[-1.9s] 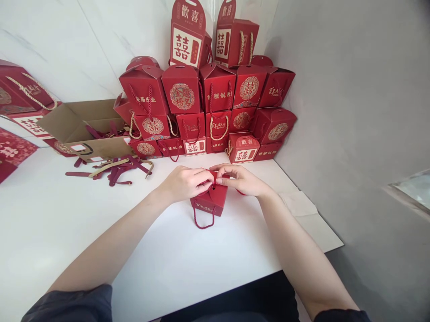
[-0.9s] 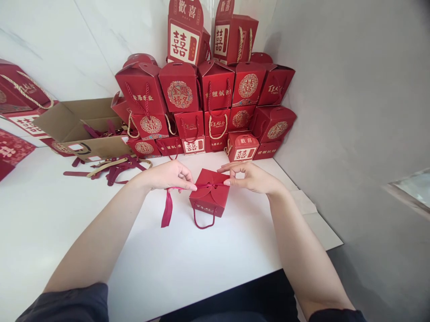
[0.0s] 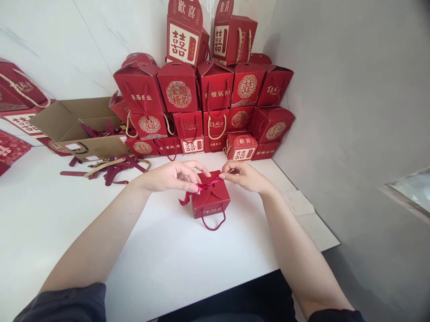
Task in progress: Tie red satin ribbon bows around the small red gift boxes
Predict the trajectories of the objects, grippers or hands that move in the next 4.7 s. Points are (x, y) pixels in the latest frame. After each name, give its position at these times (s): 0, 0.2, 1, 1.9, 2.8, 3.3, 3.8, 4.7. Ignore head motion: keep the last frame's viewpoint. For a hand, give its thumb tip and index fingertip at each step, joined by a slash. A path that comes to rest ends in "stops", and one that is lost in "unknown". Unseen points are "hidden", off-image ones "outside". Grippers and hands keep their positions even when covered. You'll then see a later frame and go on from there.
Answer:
small red gift box with cord handles: (210, 196) (211, 197) (204, 195) (204, 197) (204, 196) (204, 197) (202, 193) (201, 192)
left hand: (199, 191)/(196, 195) (203, 189)/(206, 193) (207, 182)/(208, 179) (209, 183)/(207, 184) (206, 172)/(201, 179) (206, 187)/(204, 179) (200, 178)/(204, 177) (208, 181)/(203, 179)
right hand: (220, 176)/(225, 179) (219, 176)/(224, 179) (223, 181)/(230, 187) (212, 174)/(208, 174) (208, 178)/(209, 179) (211, 182)/(206, 185) (213, 173)/(210, 176) (211, 176)/(208, 177)

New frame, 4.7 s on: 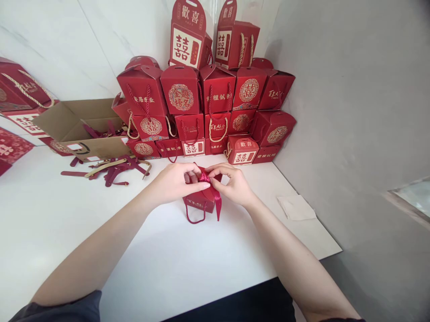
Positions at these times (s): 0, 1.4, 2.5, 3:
left hand: (208, 184)/(203, 181) (186, 177)/(197, 181) (197, 175)/(194, 179) (197, 182)/(194, 189)
right hand: (211, 179)/(208, 180) (215, 180)/(215, 176) (214, 177)/(217, 182) (212, 177)/(214, 186)

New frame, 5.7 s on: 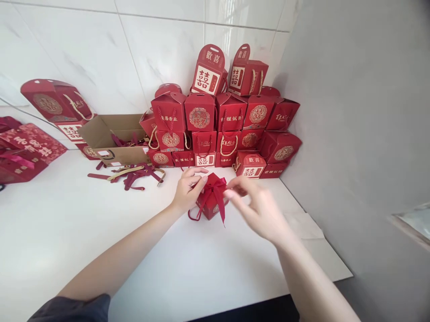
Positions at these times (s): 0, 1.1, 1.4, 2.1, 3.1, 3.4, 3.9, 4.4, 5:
small red gift box with cord handles: (212, 197) (190, 209) (191, 210) (195, 213) (199, 213) (200, 213) (202, 213) (200, 214) (193, 211)
red satin ribbon: (215, 189) (190, 203) (192, 203) (199, 207) (200, 209) (199, 209) (200, 208) (201, 208) (191, 211)
left hand: (206, 178)/(204, 192) (193, 212)/(189, 205) (185, 196)/(181, 211) (198, 212)/(189, 213) (199, 216)/(187, 214) (188, 201)/(183, 214) (189, 200)/(186, 215) (188, 200)/(183, 216) (184, 194)/(193, 196)

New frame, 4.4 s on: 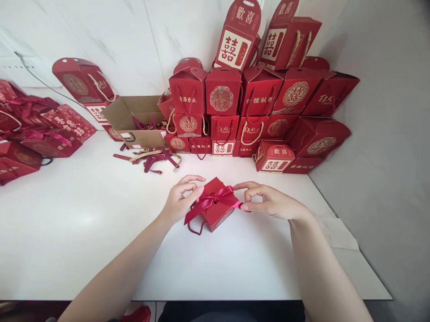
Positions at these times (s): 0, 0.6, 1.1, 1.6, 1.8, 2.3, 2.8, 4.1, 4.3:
red satin ribbon: (216, 199) (206, 200) (216, 194) (209, 196) (213, 197) (216, 208) (219, 206) (216, 208) (214, 209)
left hand: (203, 188)/(197, 204) (199, 182)/(208, 185) (201, 189)/(199, 200) (209, 198)/(196, 204) (209, 198)/(195, 204) (218, 216)/(216, 212) (217, 205)/(212, 203) (207, 208)/(204, 214) (209, 208)/(196, 214)
right hand: (242, 207)/(251, 212) (192, 246)/(195, 235) (196, 230)/(194, 227) (225, 237)/(212, 241) (235, 239)/(226, 242) (219, 199)/(221, 202) (230, 193)/(230, 210) (226, 193)/(230, 206) (224, 197)/(232, 210)

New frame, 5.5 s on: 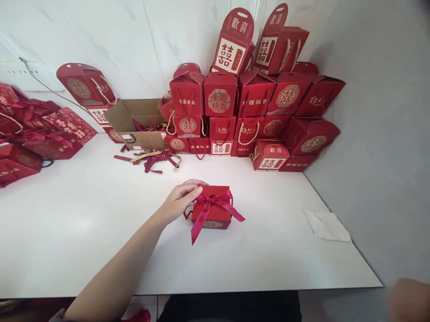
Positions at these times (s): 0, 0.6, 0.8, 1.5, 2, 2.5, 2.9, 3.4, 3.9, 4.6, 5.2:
small red gift box with cord handles: hidden (213, 206) (212, 206) (213, 206) (212, 208) (211, 206) (211, 207) (211, 207) (210, 207) (210, 209) (88, 176)
red satin ribbon: hidden (212, 200) (211, 200) (210, 200) (211, 202) (211, 202) (211, 204) (210, 203) (209, 203) (212, 202) (79, 166)

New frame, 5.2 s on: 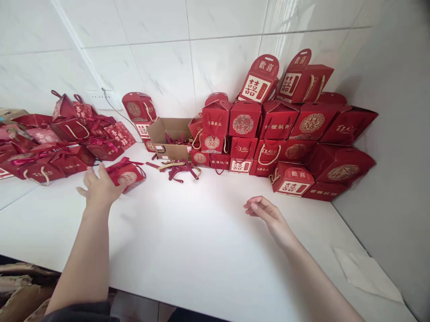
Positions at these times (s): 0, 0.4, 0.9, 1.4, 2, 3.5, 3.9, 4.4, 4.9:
small red gift box with cord handles: (126, 175) (101, 160) stops
red satin ribbon: (123, 166) (101, 148) stops
bunch of maroon and gold handle straps: (176, 168) (175, 168) (187, 165) (186, 165) (186, 164) (173, 162) stops
left hand: (132, 177)/(107, 166) (182, 182)/(169, 170) (210, 189)/(216, 180) (211, 178)/(216, 170) (204, 175)/(203, 168) (176, 165)/(176, 154) (178, 165)/(179, 158) (181, 165)/(179, 154) (194, 167)/(191, 155)
right hand: (254, 203)/(251, 204) (245, 208)/(245, 208) (240, 200)/(238, 201) (238, 197)/(236, 199) (239, 200)/(237, 201) (185, 196)/(192, 181) (196, 222)/(197, 198) unknown

